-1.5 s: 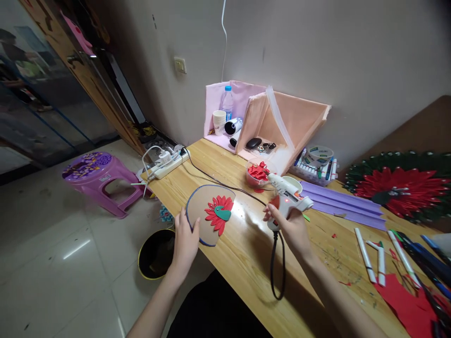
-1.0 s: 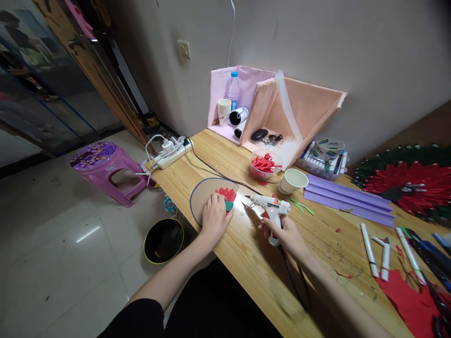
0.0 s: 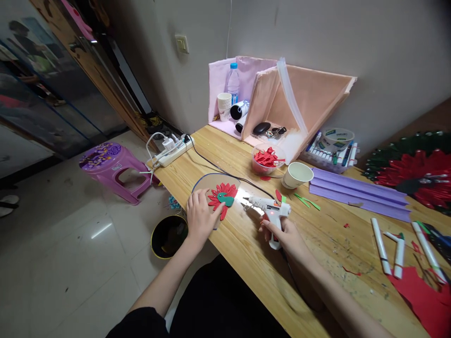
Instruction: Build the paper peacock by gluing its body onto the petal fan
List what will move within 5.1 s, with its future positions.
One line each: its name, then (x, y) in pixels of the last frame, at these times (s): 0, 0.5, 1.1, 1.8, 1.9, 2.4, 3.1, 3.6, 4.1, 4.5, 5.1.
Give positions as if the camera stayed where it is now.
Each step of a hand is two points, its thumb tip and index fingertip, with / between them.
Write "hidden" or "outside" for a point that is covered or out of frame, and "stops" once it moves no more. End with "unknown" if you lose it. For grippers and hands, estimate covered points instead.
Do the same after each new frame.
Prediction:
white hot glue gun: (272, 211) (271, 211) (269, 210) (237, 190) (236, 190) (236, 190) (235, 189) (235, 189) (235, 189) (238, 189) (240, 191)
left hand: (224, 203)/(211, 191) (216, 198)/(214, 196) (214, 196)/(214, 198) (202, 188)/(202, 189) stops
right hand: (262, 219)/(261, 219) (261, 218)/(259, 219) (261, 217)/(259, 218) (233, 199)/(238, 211) (233, 199)/(238, 212) (232, 199)/(239, 212) (232, 198)/(240, 212) (231, 198)/(240, 212) (230, 200)/(238, 208) (231, 200)/(239, 207) (232, 201)/(242, 211)

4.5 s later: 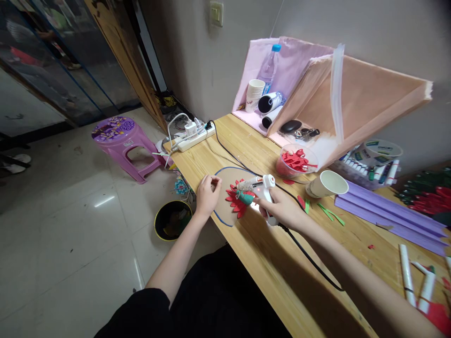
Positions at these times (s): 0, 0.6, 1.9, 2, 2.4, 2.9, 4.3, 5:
white hot glue gun: (262, 189) (264, 191) (306, 205) stops
left hand: (220, 181)/(220, 182) (219, 180)/(219, 181) (230, 191)/(230, 191) (230, 190)/(230, 190) (229, 189)/(230, 189) (226, 191)/(233, 191) stops
right hand: (253, 199)/(260, 207) (254, 200)/(263, 212) (298, 210)/(289, 211) stops

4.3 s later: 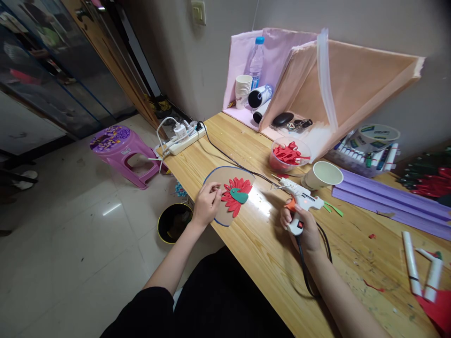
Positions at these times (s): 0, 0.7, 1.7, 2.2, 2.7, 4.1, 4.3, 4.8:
cardboard fan with red petals and green peacock body: (228, 191) (228, 191) (224, 188) (223, 187) (223, 185) (227, 174) stops
white hot glue gun: (302, 198) (301, 198) (297, 201) (294, 201) (292, 201) (268, 198) stops
left hand: (220, 191)/(228, 189) (220, 192)/(228, 190) (239, 199)/(234, 179) (239, 200)/(239, 190) (237, 199)/(237, 197) (230, 191)/(231, 187) stops
right hand: (294, 205)/(286, 204) (294, 205)/(286, 205) (287, 205)/(280, 209) (284, 206)/(278, 210) (281, 207)/(275, 210) (258, 207)/(260, 222) (261, 206)/(264, 227) (261, 207)/(267, 228)

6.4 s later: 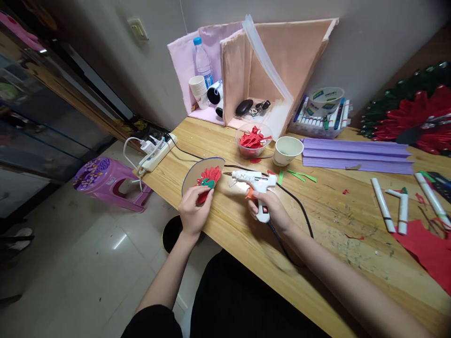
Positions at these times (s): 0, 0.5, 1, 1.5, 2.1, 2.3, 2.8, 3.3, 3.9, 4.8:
cardboard fan with red petals and green peacock body: (203, 178) (203, 186) (204, 187) (205, 187) (204, 187) (204, 187) (204, 187) (204, 189) (201, 191) (316, 128)
white hot glue gun: (258, 184) (262, 184) (260, 187) (260, 186) (260, 187) (260, 186) (260, 186) (260, 176) (218, 141) (220, 143)
left hand: (211, 193)/(211, 190) (215, 196)/(213, 191) (218, 190)/(192, 179) (221, 192)/(194, 179) (219, 191)/(196, 180) (215, 192)/(195, 181) (215, 192)/(194, 181) (198, 197)/(174, 193) (192, 197)/(185, 199) (284, 104)/(270, 112)
right hand: (251, 191)/(248, 198) (255, 191)/(251, 194) (256, 193)/(251, 196) (256, 193)/(253, 198) (258, 193)/(253, 198) (258, 193)/(252, 196) (257, 194)/(252, 195) (254, 183)/(251, 190) (215, 147)/(214, 140) (381, 133)/(353, 142)

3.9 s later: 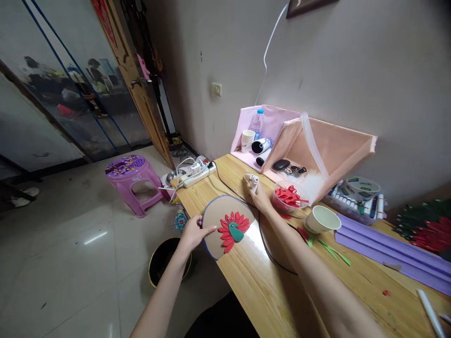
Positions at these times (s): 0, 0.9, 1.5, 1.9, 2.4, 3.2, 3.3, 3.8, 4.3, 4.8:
cardboard fan with red petals and green peacock body: (227, 223) (377, 218) (449, 243) (417, 228) (395, 211) outside outside outside outside (447, 212)
left hand: (217, 226)/(207, 225) (354, 192)/(334, 190) (419, 208)/(397, 206) (394, 197)/(375, 195) (363, 181)/(348, 183) (385, 179)/(385, 192) (439, 216)/(405, 206) outside/(426, 220) outside/(432, 226) (448, 229)/(423, 224)
right hand: (249, 187)/(249, 181) (443, 248)/(409, 244) outside outside unknown

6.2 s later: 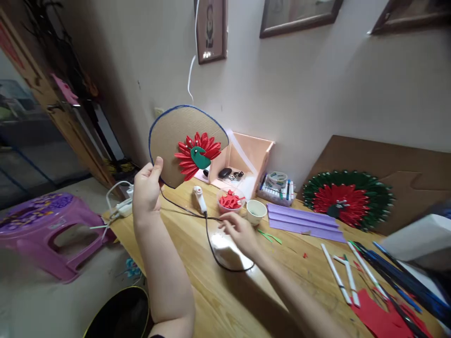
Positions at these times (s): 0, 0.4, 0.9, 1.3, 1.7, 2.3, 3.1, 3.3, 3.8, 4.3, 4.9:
cardboard fan with red petals and green peacock body: (187, 145) (187, 159) (208, 153) (254, 160) (251, 159) (247, 159) (255, 166) (257, 170) (262, 176) stops
white hot glue gun: (200, 199) (197, 195) (283, 220) (292, 213) (302, 218) (344, 202) (391, 187) (390, 193) (328, 201) (330, 200) (334, 201)
left hand: (165, 157)/(166, 167) (162, 165)/(165, 168) (183, 156)/(187, 161) (230, 160)/(232, 166) (228, 159)/(231, 166) (225, 158)/(226, 163) (235, 163)/(233, 168) (237, 163)/(236, 169) (241, 166)/(241, 172) stops
right hand: (225, 220)/(220, 219) (198, 202)/(197, 199) (267, 233)/(266, 238) (279, 228)/(282, 231) (286, 233)/(289, 236) (323, 212)/(333, 232) (389, 195)/(371, 210) (379, 198)/(362, 210) (327, 208)/(315, 225) (328, 205)/(324, 228) (332, 206)/(337, 235)

